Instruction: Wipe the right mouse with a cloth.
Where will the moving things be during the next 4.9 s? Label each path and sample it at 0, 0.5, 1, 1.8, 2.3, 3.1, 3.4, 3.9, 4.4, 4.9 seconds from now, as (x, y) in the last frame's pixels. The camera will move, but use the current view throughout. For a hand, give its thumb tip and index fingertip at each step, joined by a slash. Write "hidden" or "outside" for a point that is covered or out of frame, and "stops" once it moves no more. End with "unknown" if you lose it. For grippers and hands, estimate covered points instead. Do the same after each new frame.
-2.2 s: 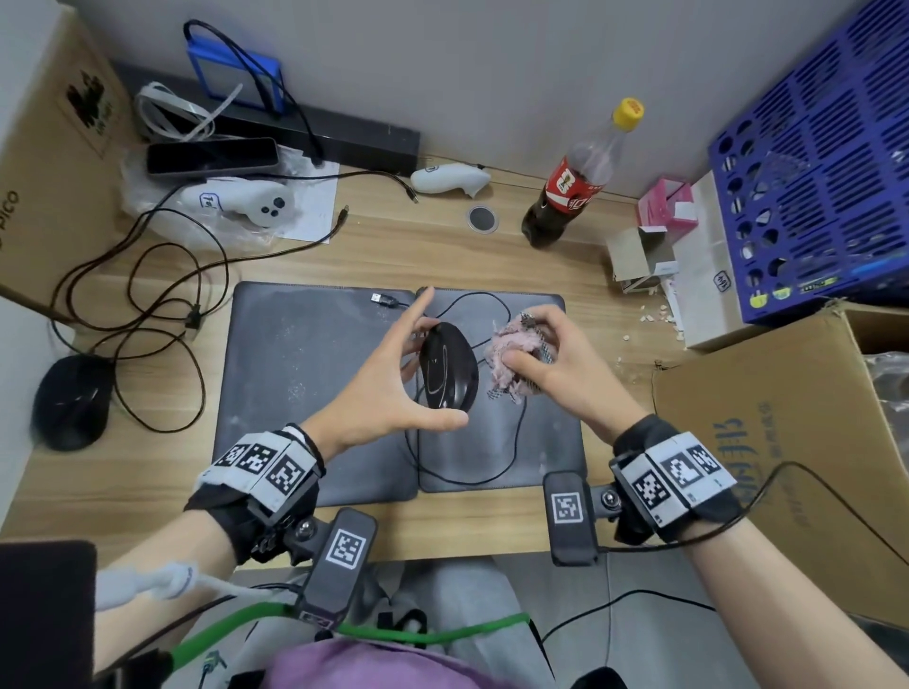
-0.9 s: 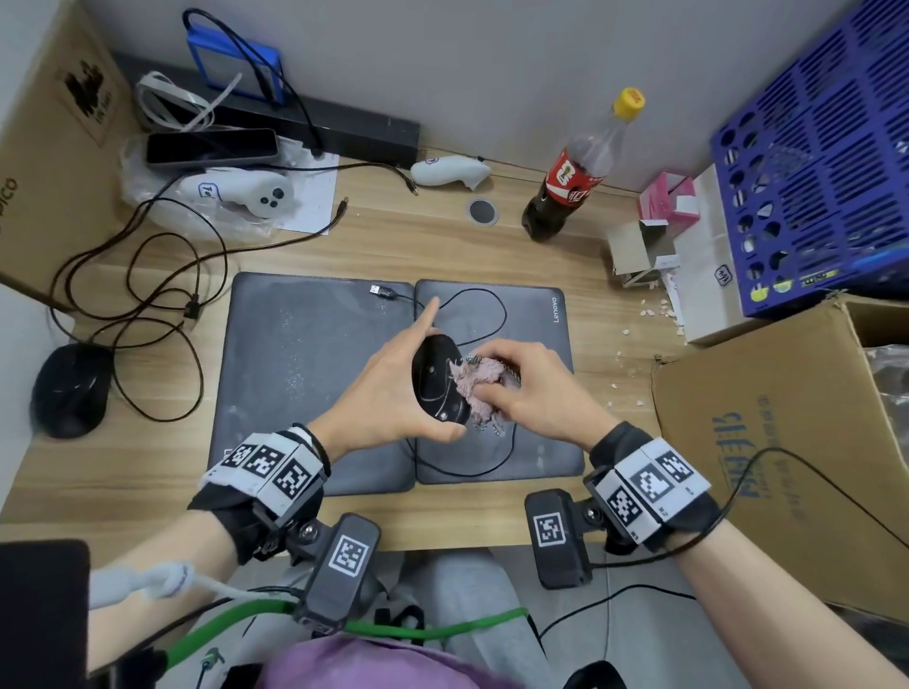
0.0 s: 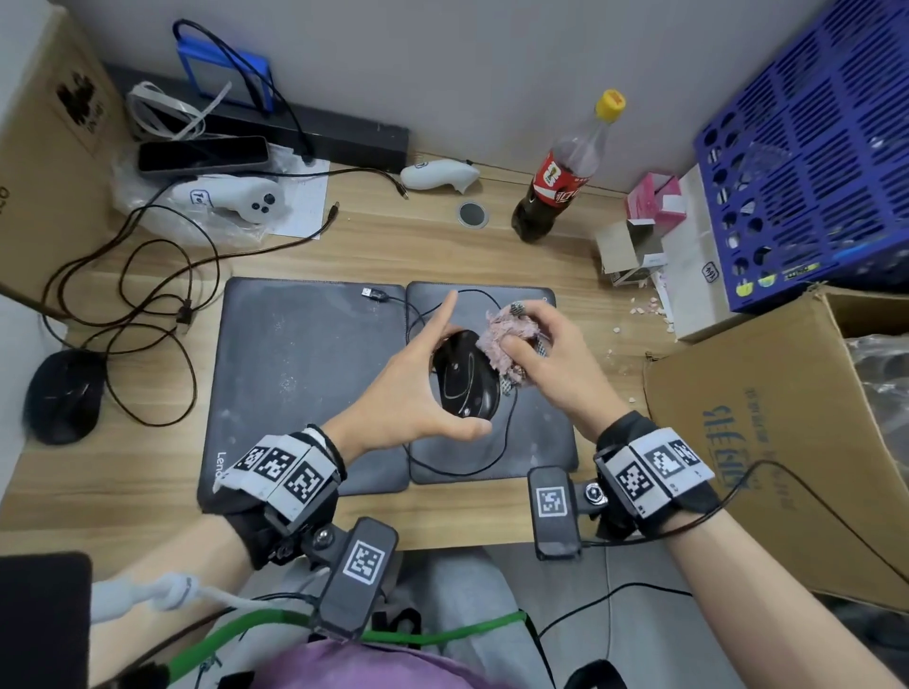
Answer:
black wired computer mouse: (466, 375) (460, 390) (450, 365) (438, 355) (439, 351) (451, 353) (443, 332) (423, 311) (399, 294) (406, 293)
small pink cloth: (508, 340) (492, 362) (524, 361) (489, 374) (482, 347) (479, 312) (477, 311) (474, 307) (444, 308) (442, 295)
left hand: (490, 424)/(457, 292) (483, 443)/(462, 309) (464, 421)/(428, 285) (463, 410)/(427, 281) (462, 408)/(430, 275) (461, 403)/(430, 269) (451, 355)/(414, 271) (416, 303)/(405, 281) (367, 269)/(419, 289) (370, 269)/(429, 292)
right hand: (501, 340)/(500, 316) (484, 362)/(476, 337) (515, 357)/(523, 324) (486, 367)/(455, 347) (468, 349)/(470, 328) (466, 309)/(458, 293) (469, 303)/(456, 292) (458, 293)/(454, 279) (432, 311)/(440, 286) (430, 299)/(439, 273)

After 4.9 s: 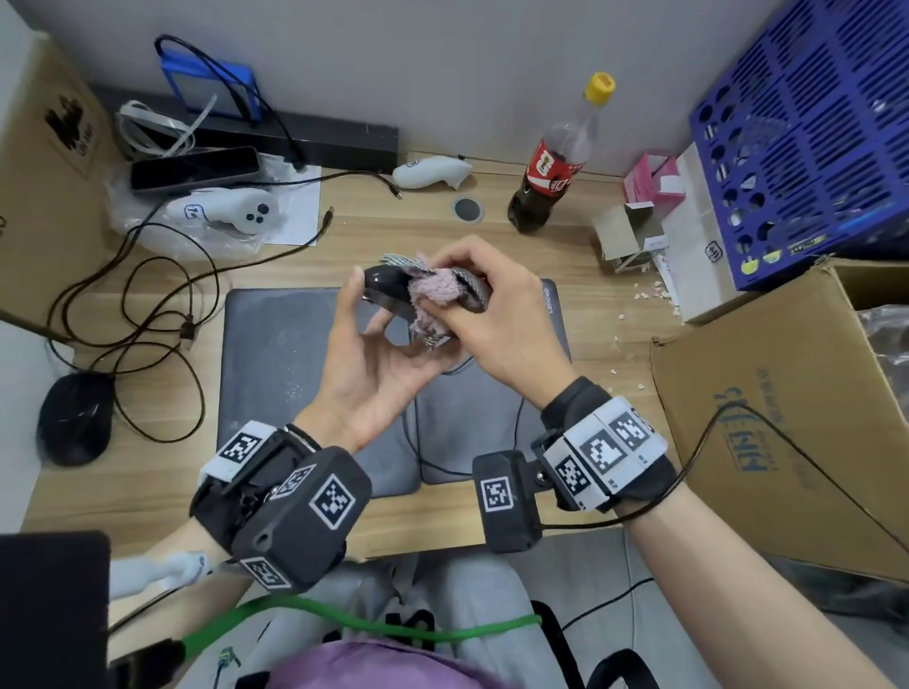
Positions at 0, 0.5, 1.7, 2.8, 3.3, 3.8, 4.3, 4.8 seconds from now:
black wired computer mouse: (403, 294) (411, 302) (438, 324) hidden hidden (421, 306) (418, 304) (417, 312)
small pink cloth: (439, 294) (439, 282) (461, 294) hidden hidden (526, 341) (480, 300) (514, 314)
left hand: (365, 273)/(427, 292) (385, 281)/(440, 294) (406, 291)/(469, 307) unknown
right hand: (428, 299)/(435, 273) (425, 289)/(437, 262) (442, 304)/(458, 281) unknown

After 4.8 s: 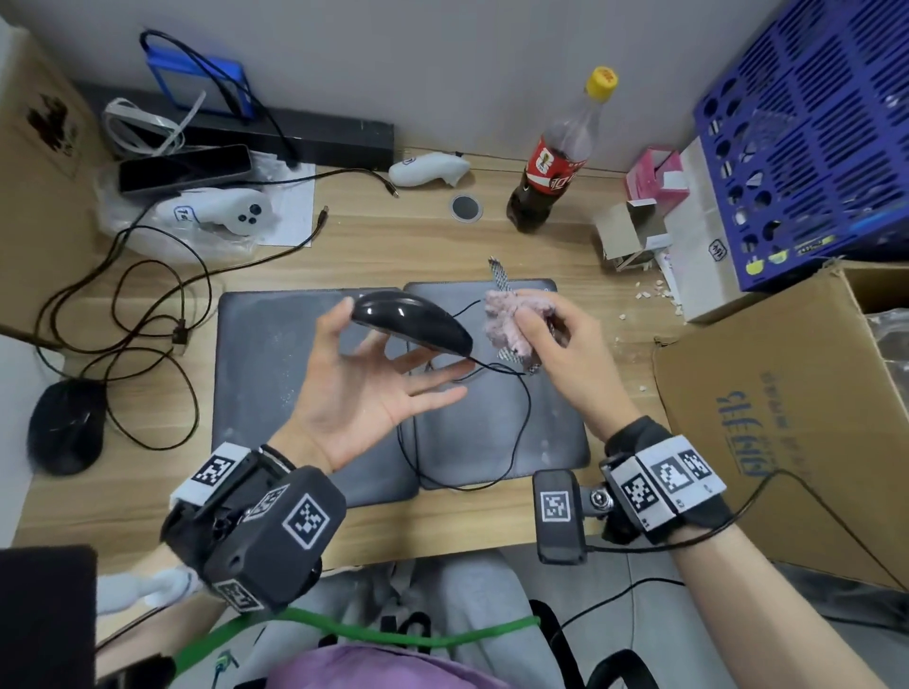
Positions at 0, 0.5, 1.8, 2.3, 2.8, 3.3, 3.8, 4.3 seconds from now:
black wired computer mouse: (412, 321) (445, 339) (449, 372) (451, 332) (457, 351) (461, 359) (425, 357) (430, 360)
small pink cloth: (513, 321) (491, 323) (483, 364) (532, 333) (499, 344) (505, 368) (473, 368) (477, 378)
left hand: (378, 299)/(434, 309) (453, 367)/(395, 263) (466, 428)/(438, 277) (476, 391)/(416, 239) (476, 405)/(461, 265) (439, 315)/(409, 286) (417, 325)/(445, 327) (391, 330)/(422, 324)
right hand: (515, 309)/(505, 300) (472, 316)/(469, 310) (468, 361)/(462, 366) (524, 318)/(518, 317) (485, 324)/(482, 326) (496, 346)/(488, 344) (464, 349)/(457, 346) (462, 361)/(461, 352)

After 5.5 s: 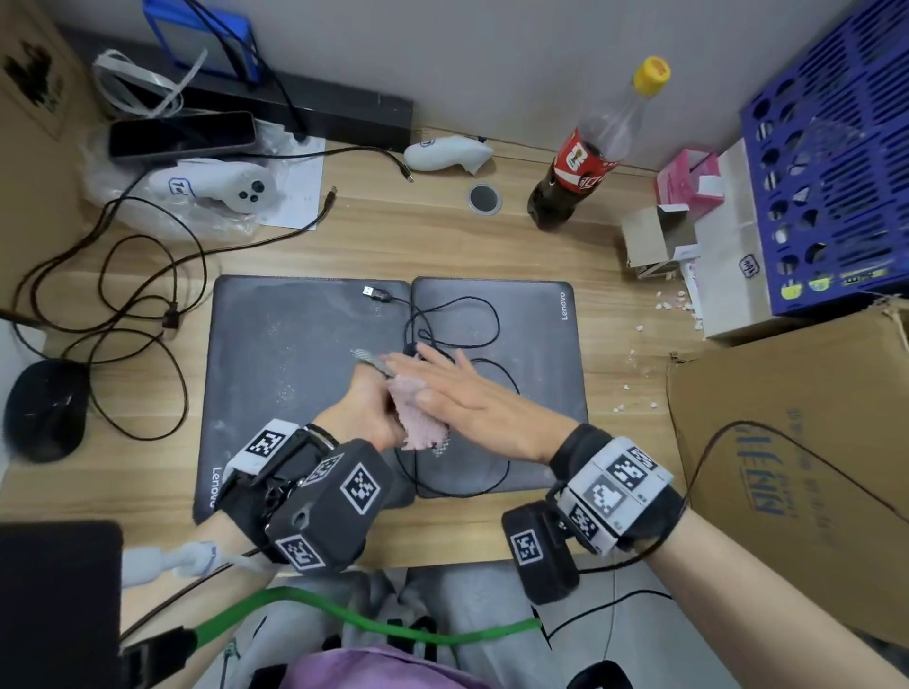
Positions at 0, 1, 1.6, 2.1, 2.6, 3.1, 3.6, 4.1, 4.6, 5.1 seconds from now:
black wired computer mouse: (408, 376) (415, 385) (371, 414) (368, 403) (382, 394) (415, 368) (414, 369) (413, 369) (416, 378) (418, 388)
small pink cloth: (415, 408) (447, 359) (365, 399) (375, 399) (393, 378) (508, 380) (388, 372) (482, 346) (394, 386) (421, 327)
left hand: (398, 361)/(431, 369) (407, 340)/(443, 355) (372, 355)/(407, 351) (371, 345)/(386, 360) (394, 334)/(414, 360) (385, 316)/(413, 333) (406, 333)/(434, 350) (401, 310)/(436, 337) (396, 318)/(424, 353) (423, 334)/(452, 346)
right hand: (417, 389)/(388, 363) (444, 375)/(447, 334) (376, 414)/(372, 358) (380, 414)/(377, 356) (373, 395)/(391, 335) (512, 394)/(493, 358) (408, 398)/(385, 330) (494, 335)/(496, 305) (378, 412)/(367, 394) (425, 324)/(426, 308)

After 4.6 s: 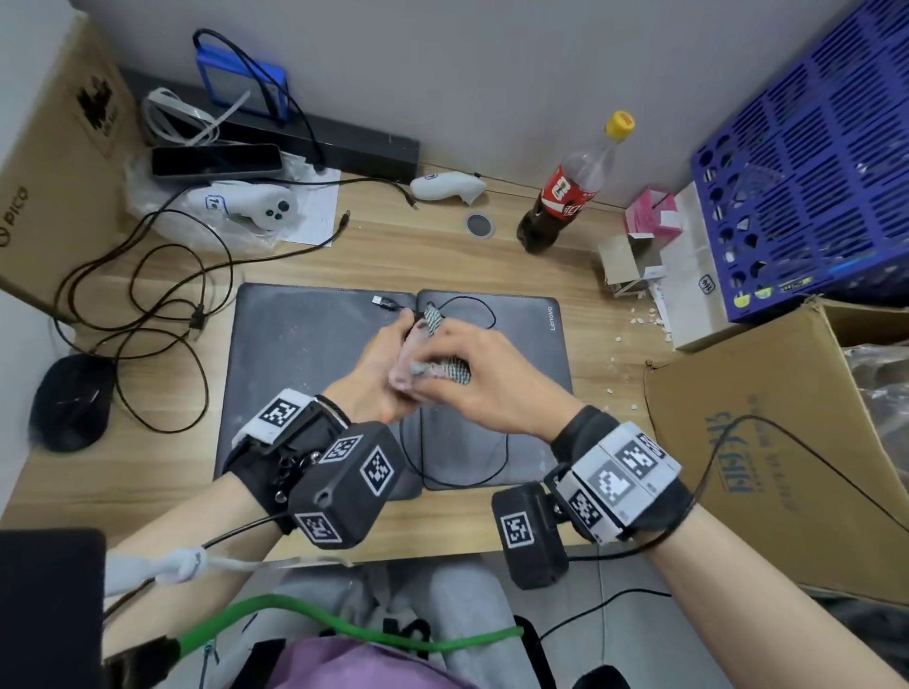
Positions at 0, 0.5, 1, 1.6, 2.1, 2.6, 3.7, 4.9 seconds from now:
black wired computer mouse: (434, 361) (438, 367) (429, 363) (429, 358) (429, 353) (438, 361) (426, 389) (446, 406)
small pink cloth: (423, 358) (442, 313) (458, 355) (455, 378) (496, 390) (489, 399) (459, 415) (481, 335)
left hand: (415, 311)/(443, 338) (442, 321)/(469, 329) (424, 315)/(466, 336) (410, 331)/(453, 347) (412, 313)/(454, 333) (429, 309)/(466, 332) (418, 341)/(449, 367) (462, 352)/(487, 376)
right hand: (410, 380)/(399, 366) (447, 310)/(446, 298) (462, 360)/(460, 355) (471, 382)/(442, 374) (500, 385)/(483, 376) (478, 363)/(479, 356) (438, 413)/(439, 408) (460, 334)/(461, 339)

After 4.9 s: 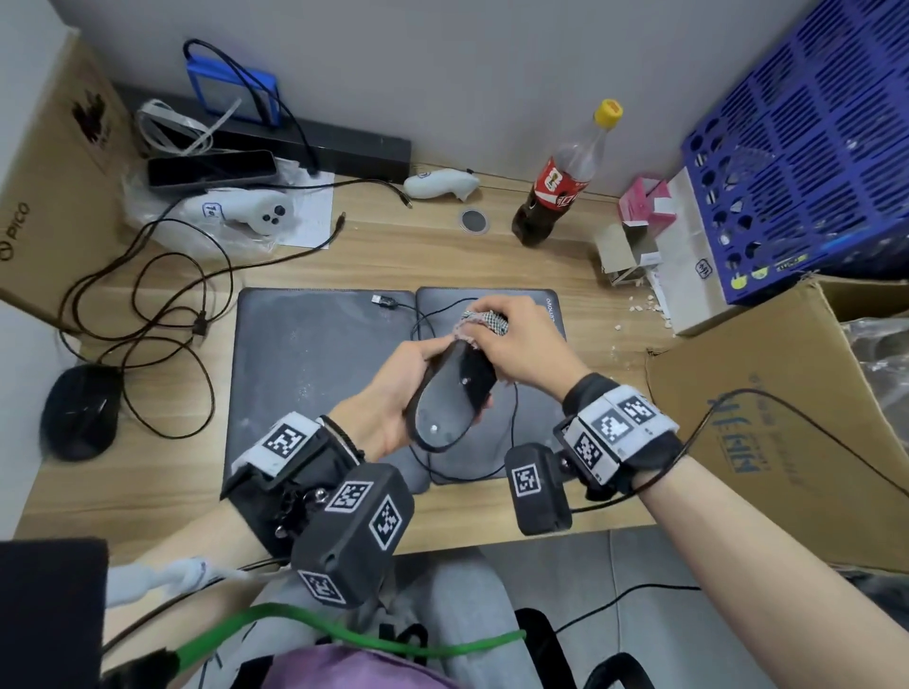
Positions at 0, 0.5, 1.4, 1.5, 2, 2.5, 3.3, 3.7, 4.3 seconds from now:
black wired computer mouse: (450, 396) (436, 397) (450, 400) (448, 390) (432, 387) (422, 391) (432, 382) (439, 385) (429, 386)
small pink cloth: (481, 325) (444, 354) (503, 364) (501, 362) (471, 372) (463, 365) (470, 360) (471, 362) (467, 386)
left hand: (463, 343)/(489, 365) (416, 325)/(466, 361) (469, 333)/(484, 367) (463, 328)/(484, 359) (426, 337)/(461, 360) (427, 349)/(449, 362) (415, 338)/(443, 357) (416, 339)/(441, 356) (410, 340)/(435, 359)
right hand: (461, 325)/(462, 330) (426, 351)/(422, 350) (480, 332)/(481, 343) (481, 328)/(480, 339) (455, 363)/(459, 358) (446, 347)/(447, 345) (462, 346)/(454, 343) (450, 348)/(457, 355) (449, 355)/(460, 376)

